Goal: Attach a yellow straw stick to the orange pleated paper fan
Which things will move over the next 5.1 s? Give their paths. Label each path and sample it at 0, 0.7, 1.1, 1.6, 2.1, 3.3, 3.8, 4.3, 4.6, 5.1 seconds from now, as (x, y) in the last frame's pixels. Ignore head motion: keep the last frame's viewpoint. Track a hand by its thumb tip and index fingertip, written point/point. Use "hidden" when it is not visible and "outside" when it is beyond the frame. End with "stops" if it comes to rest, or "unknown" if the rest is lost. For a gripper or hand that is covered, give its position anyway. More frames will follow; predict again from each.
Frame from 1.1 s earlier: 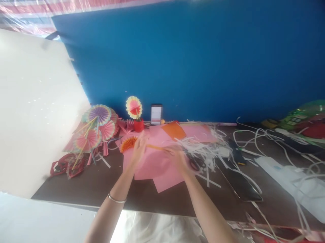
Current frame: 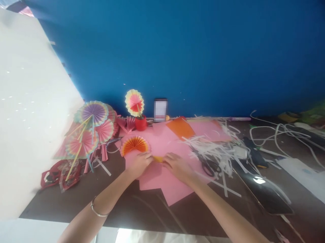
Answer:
left hand: (148, 161)/(155, 161) (148, 158)/(151, 159) (148, 157)/(149, 158) (147, 156)/(146, 157) (157, 164)/(159, 158) (159, 169)/(161, 158) (164, 171)/(163, 160) (163, 171)/(163, 160) stops
right hand: (163, 162)/(163, 164) (162, 158)/(160, 159) (163, 157)/(163, 161) (164, 156)/(163, 161) (164, 157)/(163, 160) (167, 157)/(169, 159) (171, 157)/(171, 154) (174, 156)/(174, 152) (175, 157)/(175, 154) (178, 158)/(175, 151)

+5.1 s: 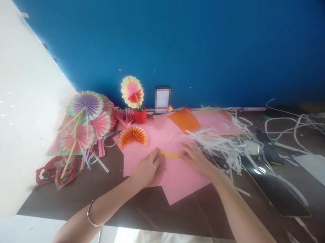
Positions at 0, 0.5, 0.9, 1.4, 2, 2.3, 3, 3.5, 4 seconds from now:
thin roll of double-sided tape: (109, 141) (109, 141) (109, 141) (109, 141) (109, 141) (109, 141) (121, 130) (162, 152) (165, 155)
left hand: (162, 167)/(163, 155) (157, 164)/(154, 150) (156, 164)/(151, 149) (157, 165)/(152, 149) (151, 162)/(153, 149) (138, 151)/(144, 144) (124, 140)/(129, 135) (153, 162)/(152, 168) (151, 159)/(149, 167)
right hand: (181, 154)/(177, 146) (182, 155)/(178, 148) (182, 155)/(178, 146) (185, 148)/(180, 145) (197, 145)/(195, 147) (195, 145)/(192, 145) (195, 143)/(192, 142) (170, 162)/(164, 156) (180, 154)/(176, 156)

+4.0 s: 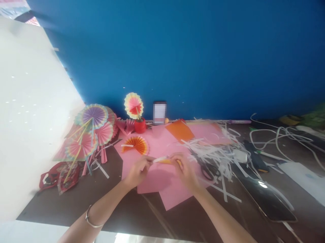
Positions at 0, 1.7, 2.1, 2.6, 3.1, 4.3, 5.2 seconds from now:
thin roll of double-sided tape: (161, 160) (149, 148) (155, 153) (156, 153) (153, 152) (144, 155) (141, 154)
left hand: (149, 164)/(147, 171) (140, 150)/(138, 154) (146, 155)/(143, 158) (149, 159)/(149, 157) (151, 166)/(157, 160) (147, 163)/(147, 162) (140, 163)/(147, 156)
right hand: (174, 159)/(171, 161) (195, 140)/(193, 136) (165, 153)/(163, 146) (165, 157)/(163, 149) (161, 162)/(157, 160) (174, 155)/(175, 157) (183, 161)/(183, 164)

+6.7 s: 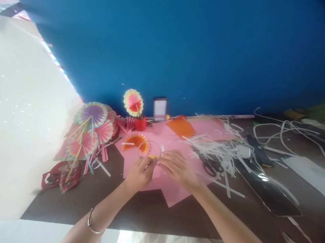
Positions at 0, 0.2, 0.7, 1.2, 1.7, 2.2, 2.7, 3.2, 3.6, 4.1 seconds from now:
thin roll of double-sided tape: (149, 151) (150, 152) (152, 153) (150, 153) (150, 153) (136, 146) (112, 149) stops
piece of white double-sided tape: hidden hidden hidden hidden hidden (176, 153) (178, 152) (179, 171) (179, 191) (166, 178)
left hand: (150, 165)/(159, 157) (150, 165)/(159, 158) (152, 167)/(160, 161) (152, 165)/(159, 158) (152, 166)/(159, 159) (138, 153)/(142, 152) (146, 154)/(147, 149) (150, 157)/(152, 158) (153, 156)/(155, 155) (156, 159)/(155, 151)
right hand: (162, 165)/(156, 163) (164, 165)/(157, 165) (167, 164)/(158, 162) (164, 166)/(157, 164) (162, 165)/(159, 167) (168, 166)/(165, 168) (177, 154)/(173, 153) (175, 156)/(170, 155) (169, 173)/(171, 177) (159, 161)/(160, 163)

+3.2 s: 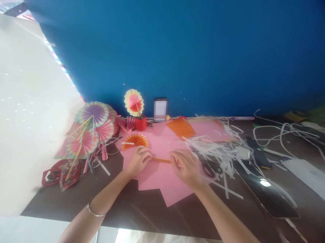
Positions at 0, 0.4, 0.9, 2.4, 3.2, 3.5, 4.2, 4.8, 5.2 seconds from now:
yellow folded paper stick: (164, 161) (164, 152) (165, 158) (161, 158) (160, 157) (159, 156) (158, 155) stops
piece of white double-sided tape: (178, 171) (178, 190) (165, 178) (163, 175) (166, 173) (167, 173) (167, 171) (158, 158) (158, 157)
left hand: (150, 157)/(151, 157) (152, 156)/(154, 155) (155, 159)/(155, 151) (155, 159)/(155, 155) (156, 157)/(158, 157) (155, 156)/(160, 156) (154, 154)/(158, 154) stops
right hand: (174, 156)/(170, 155) (168, 173)/(170, 176) (158, 161)/(159, 163) (158, 159)/(156, 158) (158, 157)/(161, 161) (159, 157)/(160, 160) (158, 156)/(161, 159) (161, 155)/(164, 161) (161, 154)/(164, 159)

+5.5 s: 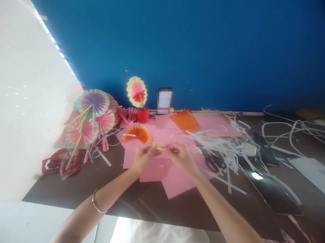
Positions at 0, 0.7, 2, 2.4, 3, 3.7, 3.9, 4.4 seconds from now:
yellow folded paper stick: (164, 148) (163, 147) (162, 148) (161, 146) (160, 146) (158, 147) (157, 148) (154, 147)
left hand: (156, 145)/(162, 147) (154, 144)/(155, 145) (157, 145)/(160, 147) (153, 142)/(155, 144) (151, 141)/(155, 144) (156, 144)/(159, 144) (161, 149)/(160, 145) (157, 146)/(156, 143)
right hand: (164, 148)/(167, 153) (163, 149)/(165, 153) (162, 150)/(162, 151) (166, 149)/(167, 153) (166, 148)/(168, 151) (164, 148)/(167, 149) (163, 148)/(166, 150) (161, 147)/(166, 143)

